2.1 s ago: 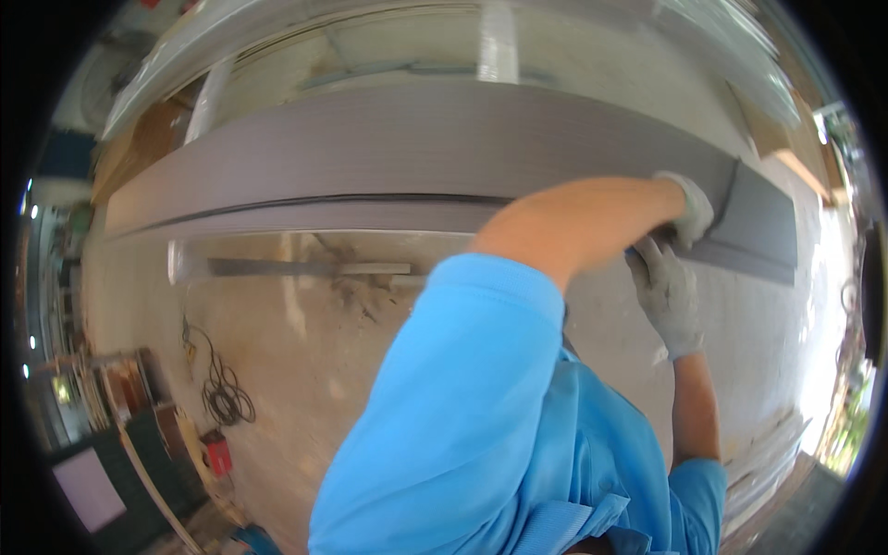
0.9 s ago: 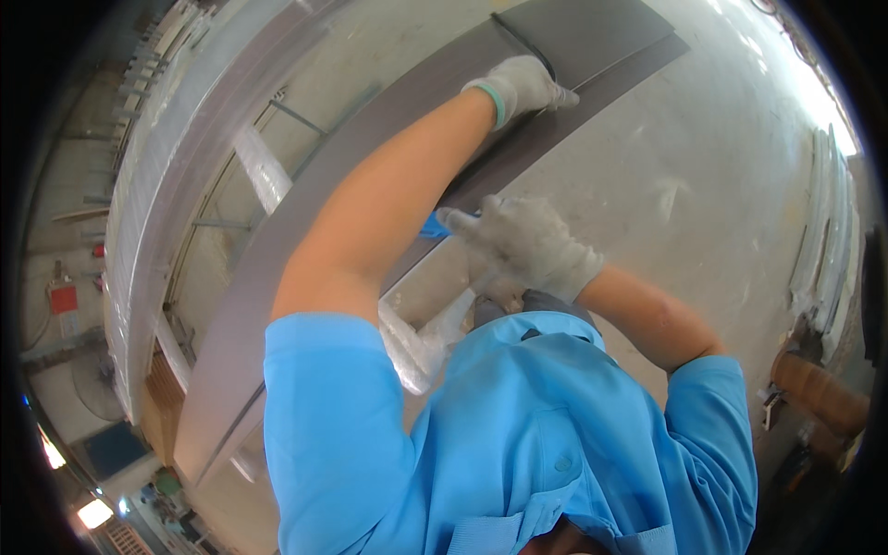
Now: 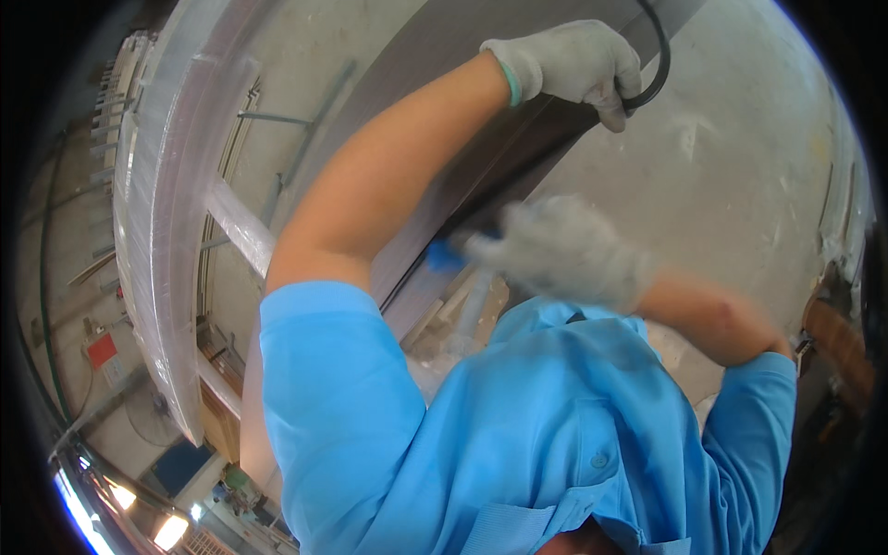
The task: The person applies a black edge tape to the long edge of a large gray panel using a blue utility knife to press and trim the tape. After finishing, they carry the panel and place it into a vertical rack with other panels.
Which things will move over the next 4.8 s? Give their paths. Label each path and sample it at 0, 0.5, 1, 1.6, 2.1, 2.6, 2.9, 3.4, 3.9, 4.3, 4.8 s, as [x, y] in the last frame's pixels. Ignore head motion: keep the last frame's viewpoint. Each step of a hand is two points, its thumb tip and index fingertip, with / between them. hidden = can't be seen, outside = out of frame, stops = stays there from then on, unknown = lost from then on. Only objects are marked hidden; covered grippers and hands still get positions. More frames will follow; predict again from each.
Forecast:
blue utility knife: [458, 250] [452, 261] [516, 174] [379, 338] outside hidden hidden outside outside stops
black edge tape strip: [660, 72] [639, 67] [631, 38] [631, 20] [625, 54] outside outside outside outside stops
left hand: [614, 120]/[626, 109] [604, 119]/[616, 101] [602, 104]/[612, 92] [619, 107]/[628, 90] [601, 122]/[603, 101] [600, 124]/[589, 111] [626, 90]/[604, 78] outside outside outside outside
right hand: [514, 266]/[481, 241] [504, 265]/[481, 252] [566, 181]/[530, 159] [465, 313]/[436, 307] [687, 20]/[671, 3] unknown

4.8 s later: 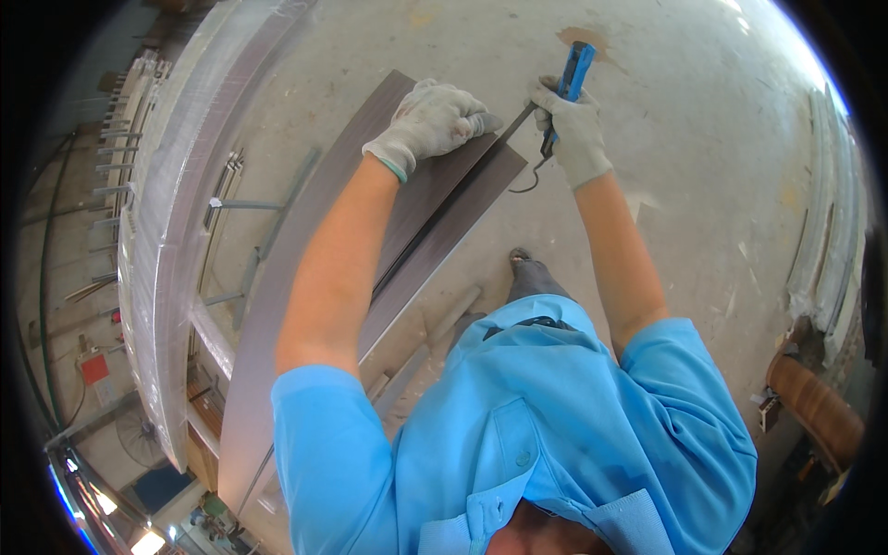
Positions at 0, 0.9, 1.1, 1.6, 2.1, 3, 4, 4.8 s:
blue utility knife: [566, 94] [551, 62] [553, 111] hidden hidden [402, 305] [468, 228] [553, 87]
black edge tape strip: [511, 130] [498, 129] [501, 115] [483, 161] [529, 121] [540, 119] [522, 122] [524, 125]
left hand: [487, 120]/[485, 119] [485, 102]/[468, 97] [463, 91]/[448, 77] [452, 102]/[438, 64] [458, 94]/[439, 63] [458, 77]/[455, 63] [447, 87]/[438, 76] [416, 256]/[399, 198]
right hand: [530, 86]/[540, 81] [529, 74]/[525, 65] [535, 130]/[529, 112] [352, 389]/[349, 380] [494, 214]/[484, 180] [432, 300]/[414, 285] [486, 232]/[484, 213] [520, 88]/[522, 85]

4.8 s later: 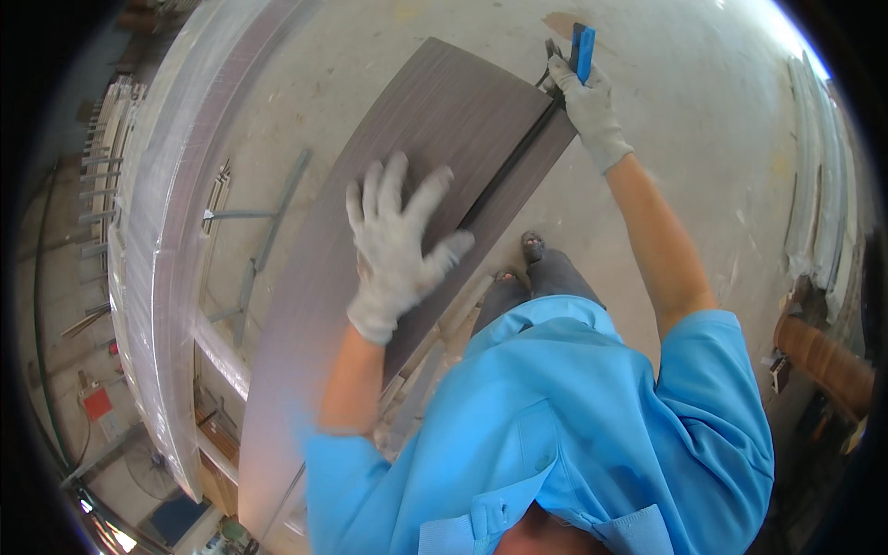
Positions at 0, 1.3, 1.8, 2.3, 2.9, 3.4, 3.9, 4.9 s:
blue utility knife: [581, 58] [558, 70] [543, 50] [414, 320] [480, 228] [664, 4] [628, 104] [612, 88]
black edge tape strip: [549, 97] [532, 103] [547, 126] [558, 99] [558, 99] [558, 99] [558, 99] [518, 134]
left hand: [469, 227]/[447, 165] [525, 133]/[524, 88] [544, 112]/[531, 96] [312, 239]/[298, 243] [304, 245]/[295, 260] [297, 250]/[283, 258] [646, 181]/[625, 141] [559, 133]/[553, 136]
right hand: [551, 59]/[549, 57] [538, 75]/[533, 75] [532, 57]/[539, 61] [444, 315]/[428, 304] [508, 226]/[485, 211] [654, 21]/[647, 9] [641, 67]/[616, 42] [635, 89]/[621, 76]

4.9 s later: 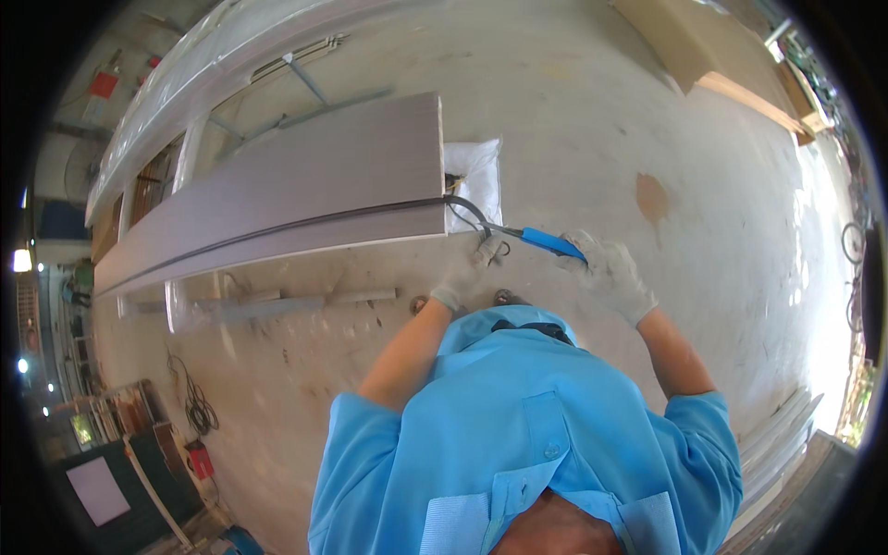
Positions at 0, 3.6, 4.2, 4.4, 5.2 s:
blue utility knife: [548, 243] hidden [278, 1] outside outside
black edge tape strip: [475, 215] [165, 79] [213, 144] [209, 137] [209, 137]
left hand: [499, 242]/[500, 240] [124, 101]/[134, 92] [163, 177]/[165, 173] [155, 203]/[158, 196] [177, 334]/[182, 331]

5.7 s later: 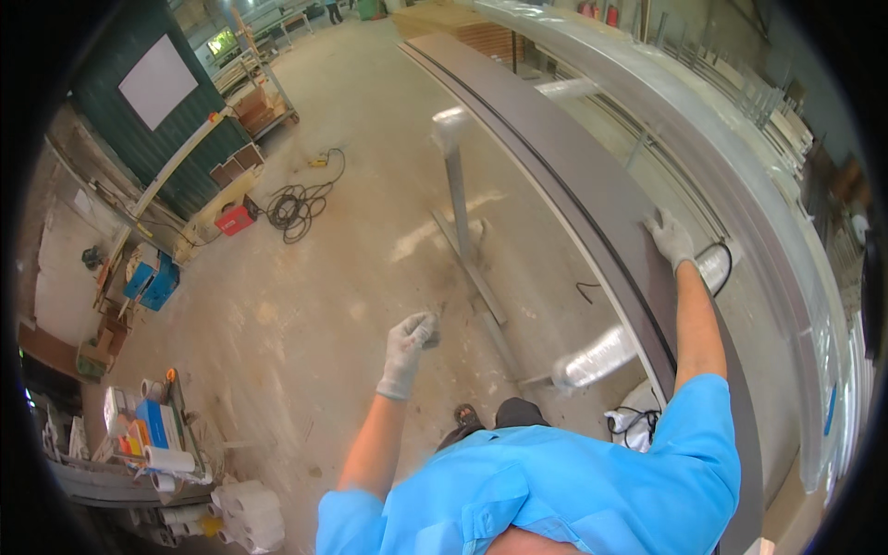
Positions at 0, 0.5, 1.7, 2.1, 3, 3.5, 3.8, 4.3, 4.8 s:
long gray wood-grain panel: [597, 201] [597, 201] [597, 201] [597, 201] [597, 201] [597, 201] [561, 293] [563, 279] [506, 315]
left hand: [432, 318]/[436, 317] [467, 219]/[477, 224] [459, 110]/[476, 112] [454, 106]/[466, 113] [454, 98]/[464, 104] [442, 103]/[448, 112] [492, 130]/[496, 138] [506, 135]/[514, 136] [412, 173]/[439, 182]
right hand: [652, 216]/[662, 212] [620, 201]/[633, 190] [479, 102]/[479, 97] [444, 70]/[445, 68] [419, 54]/[425, 51] [565, 155]/[592, 155] [665, 247]/[671, 279] [657, 215]/[674, 258] [546, 321]/[601, 372]

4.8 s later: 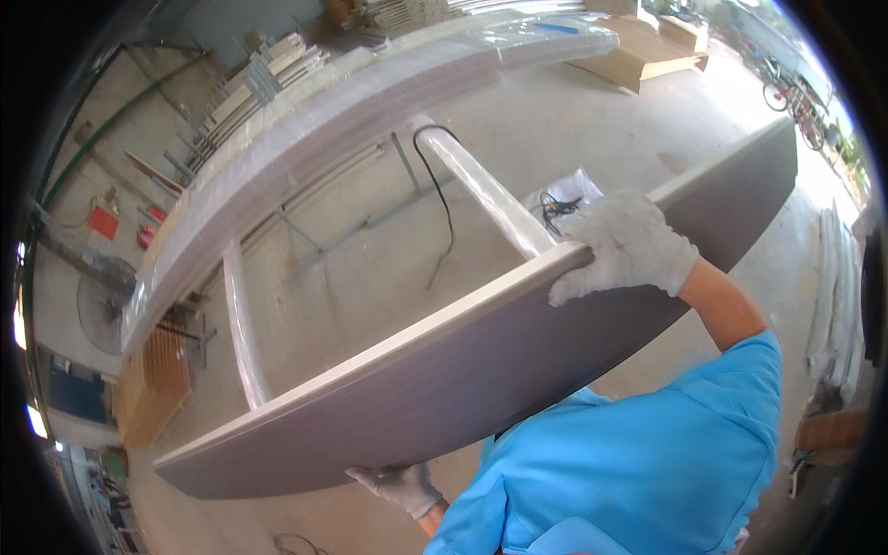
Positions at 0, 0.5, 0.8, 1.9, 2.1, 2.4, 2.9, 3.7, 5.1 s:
long gray wood-grain panel: [472, 368] [570, 429] [637, 395] [708, 139] [706, 117] [681, 85] [627, 61] [523, 33] [448, 17]
left hand: [347, 469]/[351, 438] [487, 530]/[483, 486] [621, 461]/[598, 418] [707, 102]/[700, 105] [697, 78]/[697, 85] [663, 52]/[667, 59] [610, 32]/[610, 42] [512, 9]/[516, 17] [437, 1]/[440, 8]
right hand: [558, 303]/[592, 247] [724, 388]/[743, 340] [766, 355]/[774, 327] [777, 185]/[779, 204] [766, 157]/[770, 175] [741, 124]/[745, 138] [676, 74]/[683, 85] [568, 23]/[576, 33] [467, 8]/[470, 15]

